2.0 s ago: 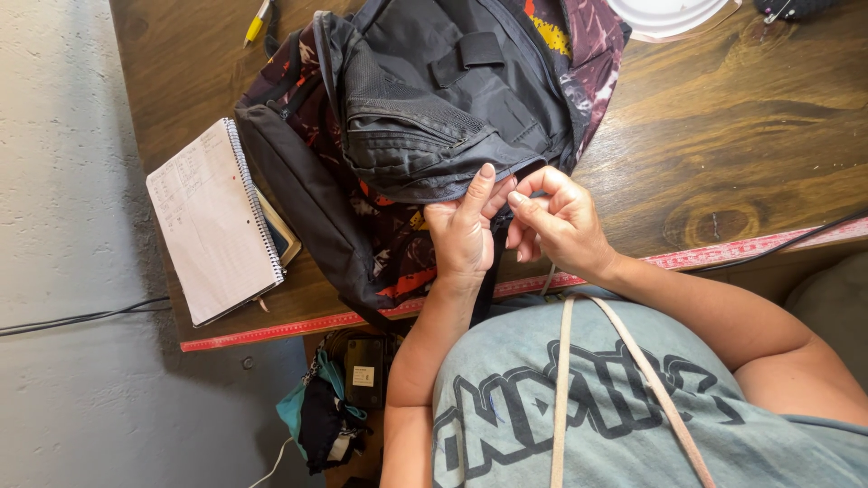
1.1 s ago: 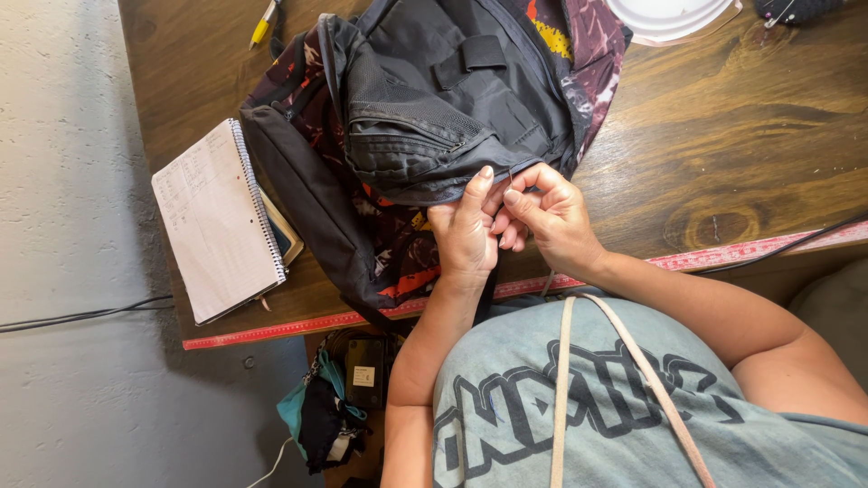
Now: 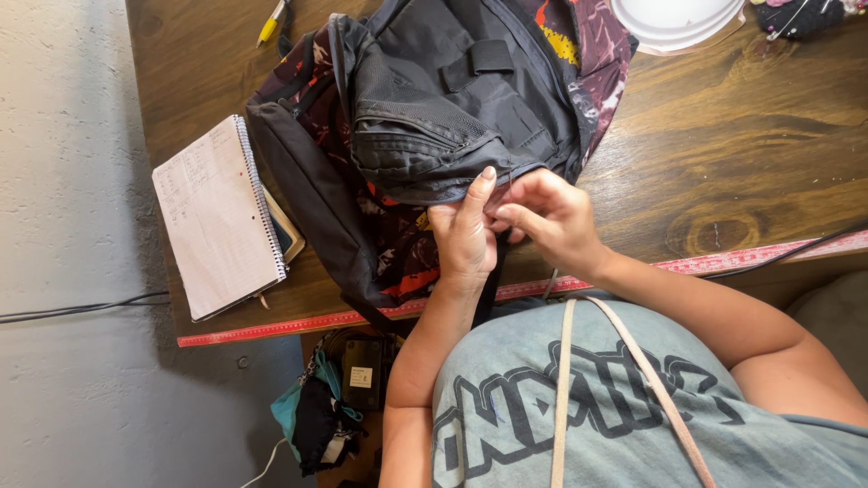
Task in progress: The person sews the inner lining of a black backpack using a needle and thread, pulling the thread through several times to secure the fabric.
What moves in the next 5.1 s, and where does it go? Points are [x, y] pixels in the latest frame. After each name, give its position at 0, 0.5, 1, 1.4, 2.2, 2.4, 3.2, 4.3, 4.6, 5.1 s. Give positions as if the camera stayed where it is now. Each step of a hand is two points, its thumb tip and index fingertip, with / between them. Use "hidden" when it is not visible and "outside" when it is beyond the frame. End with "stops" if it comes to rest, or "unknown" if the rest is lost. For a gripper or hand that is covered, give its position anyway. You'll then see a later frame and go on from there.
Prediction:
sewing needle with thread: [510, 178] [513, 147] [655, 84] [770, 32] [504, 148] [510, 140] [531, 125] hidden hidden hidden
left hand: [493, 165]/[482, 162] [494, 167]/[480, 152] [491, 177]/[477, 157] [491, 176]/[478, 156] [455, 180]/[478, 181] [435, 197]/[452, 215] [471, 167]/[472, 172] [463, 161]/[474, 161] [427, 170]/[440, 158] [438, 181]/[454, 160]
right hand: [499, 205]/[506, 198] [505, 179]/[521, 149] [686, 58]/[693, 65] [738, 45]/[745, 53] [497, 179]/[494, 169] [508, 166]/[502, 164] [514, 157]/[517, 148] [510, 162]/[516, 159] [590, 128]/[586, 129] [587, 132]/[597, 110]

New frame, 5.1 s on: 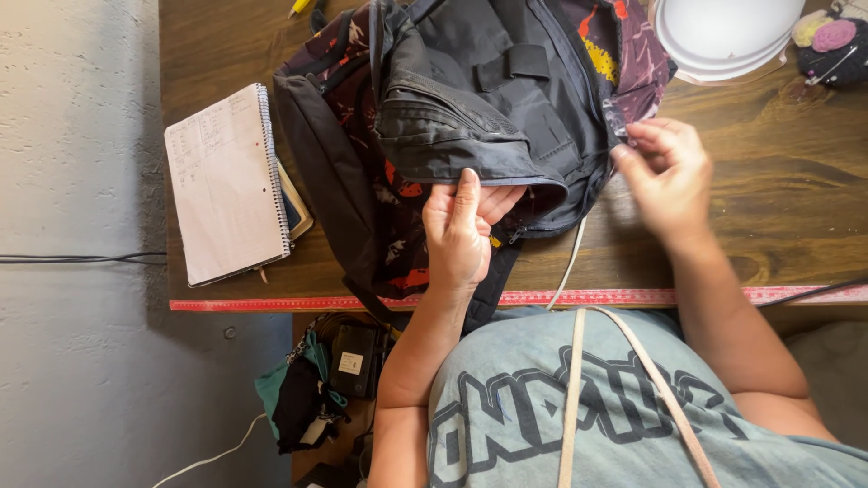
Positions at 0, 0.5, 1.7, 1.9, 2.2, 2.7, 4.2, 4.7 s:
yellow-green thread snips: hidden hidden hidden hidden hidden [566, 227] [630, 271] [630, 271]
left hand: [467, 174]/[485, 155] [474, 163]/[488, 154] [529, 200]/[528, 199] [529, 204]/[530, 204] [528, 212]/[526, 202] [523, 212]/[525, 206] [501, 200]/[504, 190] [487, 178]/[502, 173]
right hand: [619, 145]/[633, 125] [534, 189]/[531, 193] [525, 281]/[534, 277] [555, 303]/[574, 316] [556, 315]/[558, 322] [593, 258]/[574, 197] [592, 208]/[608, 150] [658, 146]/[665, 150]

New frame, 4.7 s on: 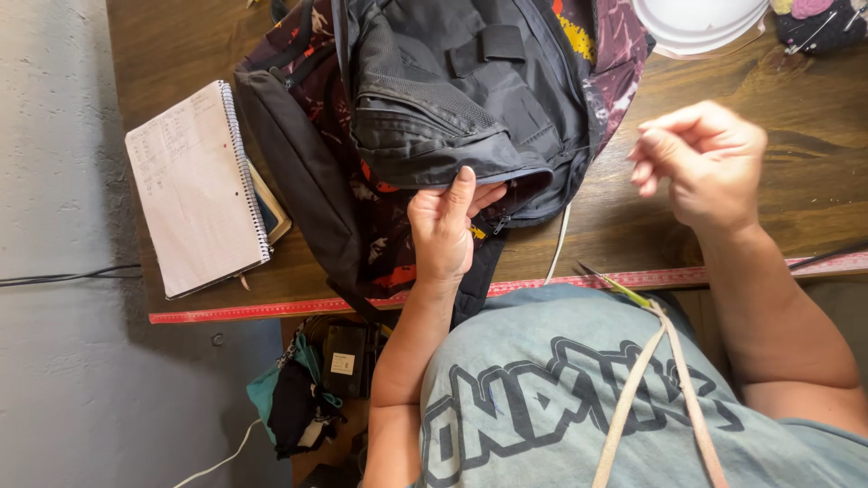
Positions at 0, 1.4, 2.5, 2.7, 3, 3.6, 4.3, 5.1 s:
sewing needle with thread: hidden [561, 167] [522, 168] [517, 170] [518, 170] [508, 172] [499, 165] hidden
left hand: [467, 173]/[483, 167] [504, 167]/[496, 150] [483, 153]/[486, 146] [478, 157]/[482, 149] [475, 159]/[477, 149] [488, 168]/[484, 156] [490, 169]/[498, 160] [480, 170]/[503, 184]
right hand: [641, 130]/[648, 133] [573, 165]/[583, 159] [533, 165]/[538, 165] [528, 172]/[534, 169] [531, 174]/[536, 169] [519, 174]/[524, 170] [514, 175]/[524, 167] [576, 115]/[566, 124]

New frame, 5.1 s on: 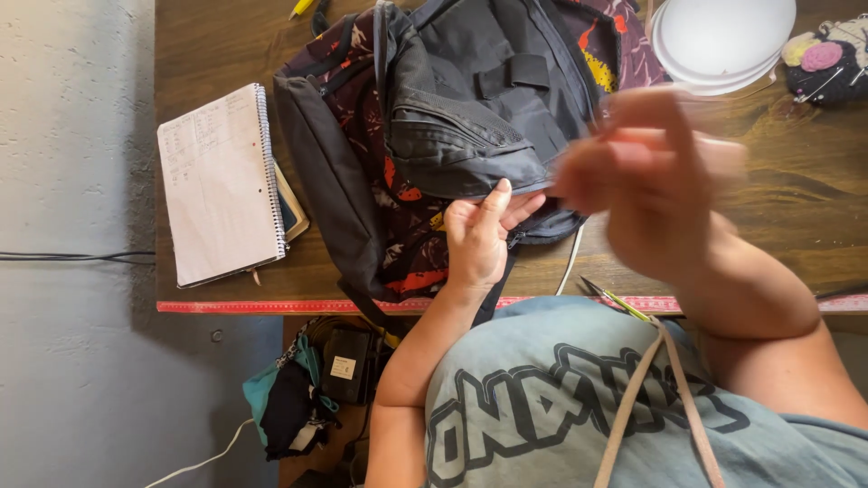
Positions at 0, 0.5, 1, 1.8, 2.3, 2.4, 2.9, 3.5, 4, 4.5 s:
sewing needle with thread: hidden hidden [590, 185] [543, 185] [538, 185] [535, 185] [529, 188] [537, 188] [534, 184] [522, 184]
left hand: [506, 185]/[527, 200] [506, 184]/[517, 201] [509, 185]/[523, 188] [511, 182]/[526, 181] [506, 182]/[526, 188] [503, 182]/[523, 188] [505, 185]/[519, 188] [507, 180]/[518, 178] stops
right hand: [615, 136]/[605, 143] [758, 191]/[729, 178] [617, 177]/[621, 176] [572, 179]/[566, 186] [562, 178]/[562, 188] [557, 179]/[556, 187] [540, 181]/[546, 187] [556, 187]/[553, 192] [556, 181]/[551, 189] [533, 181]/[536, 184]

